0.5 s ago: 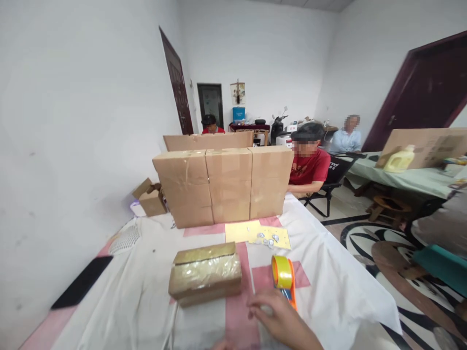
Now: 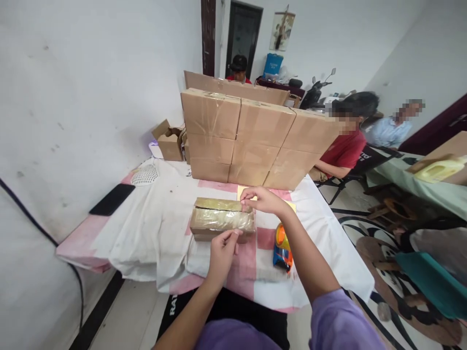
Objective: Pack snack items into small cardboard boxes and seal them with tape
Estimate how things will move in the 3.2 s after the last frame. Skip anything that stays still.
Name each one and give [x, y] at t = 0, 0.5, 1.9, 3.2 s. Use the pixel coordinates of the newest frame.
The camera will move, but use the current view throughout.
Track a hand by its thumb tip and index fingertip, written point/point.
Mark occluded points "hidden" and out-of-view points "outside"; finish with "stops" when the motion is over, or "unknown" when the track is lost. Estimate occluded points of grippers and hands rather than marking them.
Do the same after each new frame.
left hand: [239, 230]/[243, 235] [235, 222]/[237, 233] [224, 235]/[236, 224] [224, 235]/[234, 224]
right hand: [241, 202]/[241, 206] [232, 203]/[235, 205] [256, 203]/[253, 207] [281, 213]/[278, 208]

